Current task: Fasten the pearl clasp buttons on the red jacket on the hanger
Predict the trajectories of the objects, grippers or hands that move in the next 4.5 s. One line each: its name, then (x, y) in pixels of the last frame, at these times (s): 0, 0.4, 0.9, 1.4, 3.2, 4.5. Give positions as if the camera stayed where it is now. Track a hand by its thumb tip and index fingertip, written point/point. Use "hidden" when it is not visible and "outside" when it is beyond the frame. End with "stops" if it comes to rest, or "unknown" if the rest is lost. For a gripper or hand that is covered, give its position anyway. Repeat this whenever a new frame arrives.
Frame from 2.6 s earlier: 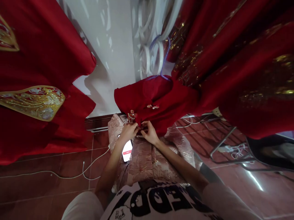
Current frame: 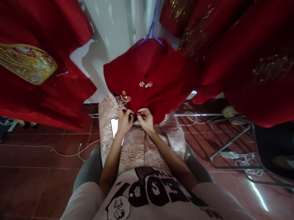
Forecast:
red jacket with pearl clasps: (147, 86) (147, 86) (147, 85) (148, 84) (146, 73) (148, 93)
pink brocade dress: (142, 144) (142, 144) (142, 144) (142, 144) (143, 135) (143, 131)
left hand: (131, 116)/(132, 113) (129, 96)/(128, 98) (138, 97)/(136, 100) (146, 87)/(146, 83) (101, 77)/(97, 82) (104, 85)/(103, 88)
right hand: (138, 115)/(139, 112) (147, 111)/(148, 113) (140, 117)/(143, 118) (141, 120)/(143, 121) (174, 80)/(190, 79) (199, 85)/(200, 85)

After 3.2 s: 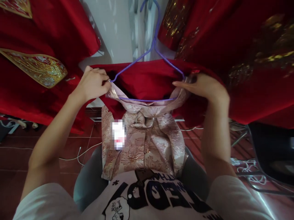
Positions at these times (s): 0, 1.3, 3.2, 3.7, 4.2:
red jacket with pearl clasps: (147, 79) (148, 96) stops
left hand: (108, 83)/(104, 87) (109, 90)/(108, 92) (133, 86)/(131, 89) (108, 86)/(106, 90) (120, 75)/(114, 72)
right hand: (171, 86)/(186, 85) (194, 91)/(194, 90) (188, 69)/(185, 68) (188, 68)/(184, 69) (182, 72)/(178, 74)

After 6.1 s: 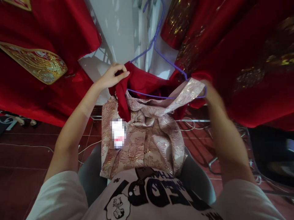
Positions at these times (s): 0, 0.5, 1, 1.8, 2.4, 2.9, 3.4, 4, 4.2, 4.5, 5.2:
red jacket with pearl clasps: (147, 84) (153, 80) (150, 82) (150, 87) (149, 88) stops
left hand: (132, 73)/(124, 75) (132, 74)/(125, 77) (133, 76)/(127, 78) (154, 74)/(150, 80) (147, 91)/(146, 85) (146, 93)/(147, 94) (147, 92)/(146, 93) (146, 90)/(146, 94) (148, 91)/(149, 94) (145, 97)/(150, 92) (146, 111)/(143, 111)

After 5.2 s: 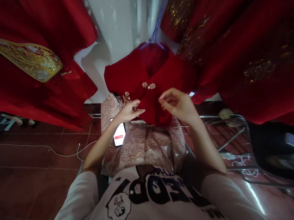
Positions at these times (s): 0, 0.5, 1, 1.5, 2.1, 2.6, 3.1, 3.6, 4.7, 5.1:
left hand: (146, 109)/(143, 108) (133, 100)/(133, 101) (129, 99)/(128, 97) (130, 101)/(130, 97) (128, 100)/(129, 98) (129, 117)/(132, 113) (129, 117)/(133, 114) (133, 116)/(133, 115) (133, 115)/(133, 111) (132, 115)/(134, 112)
right hand: (157, 104)/(159, 101) (131, 108)/(138, 101) (141, 104)/(137, 104) (137, 106)/(130, 102) (135, 108)/(130, 100) (148, 111)/(145, 111) (144, 115)/(145, 114) (138, 114)/(135, 115) (142, 107)/(141, 107) (142, 108)/(141, 108)

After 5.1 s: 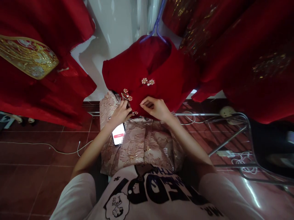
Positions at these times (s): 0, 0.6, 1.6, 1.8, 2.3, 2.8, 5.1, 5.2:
pink brocade dress: (142, 142) (142, 142) (142, 142) (142, 142) (142, 142) (142, 142) (143, 132) (143, 132)
left hand: (132, 113)/(134, 110) (133, 113)/(135, 112) (128, 92)/(127, 94) (127, 92)/(127, 94) (128, 92)/(127, 95) (136, 93)/(130, 101) (116, 73)/(115, 71) (110, 70)/(109, 73)
right hand: (142, 106)/(141, 106) (137, 109)/(137, 109) (141, 109)/(142, 108) (141, 108)/(142, 108) (143, 108)/(143, 107) (146, 105)/(146, 104) (176, 82)/(191, 72) (179, 81)/(192, 79)

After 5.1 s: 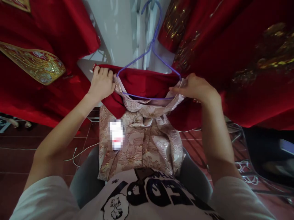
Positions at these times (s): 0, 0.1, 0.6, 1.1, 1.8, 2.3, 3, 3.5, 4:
red jacket with pearl clasps: (148, 86) (148, 87) (146, 93) stops
left hand: (118, 81)/(117, 79) (113, 79)/(111, 81) (120, 74)/(118, 76) (112, 96)/(109, 97) (142, 97)/(143, 97) (143, 96)/(143, 98) (111, 82)/(109, 85) (104, 77)/(106, 81) (103, 82)/(101, 86)
right hand: (171, 91)/(184, 82) (173, 90)/(185, 89) (186, 79)/(187, 80) (185, 104)/(185, 105) unknown

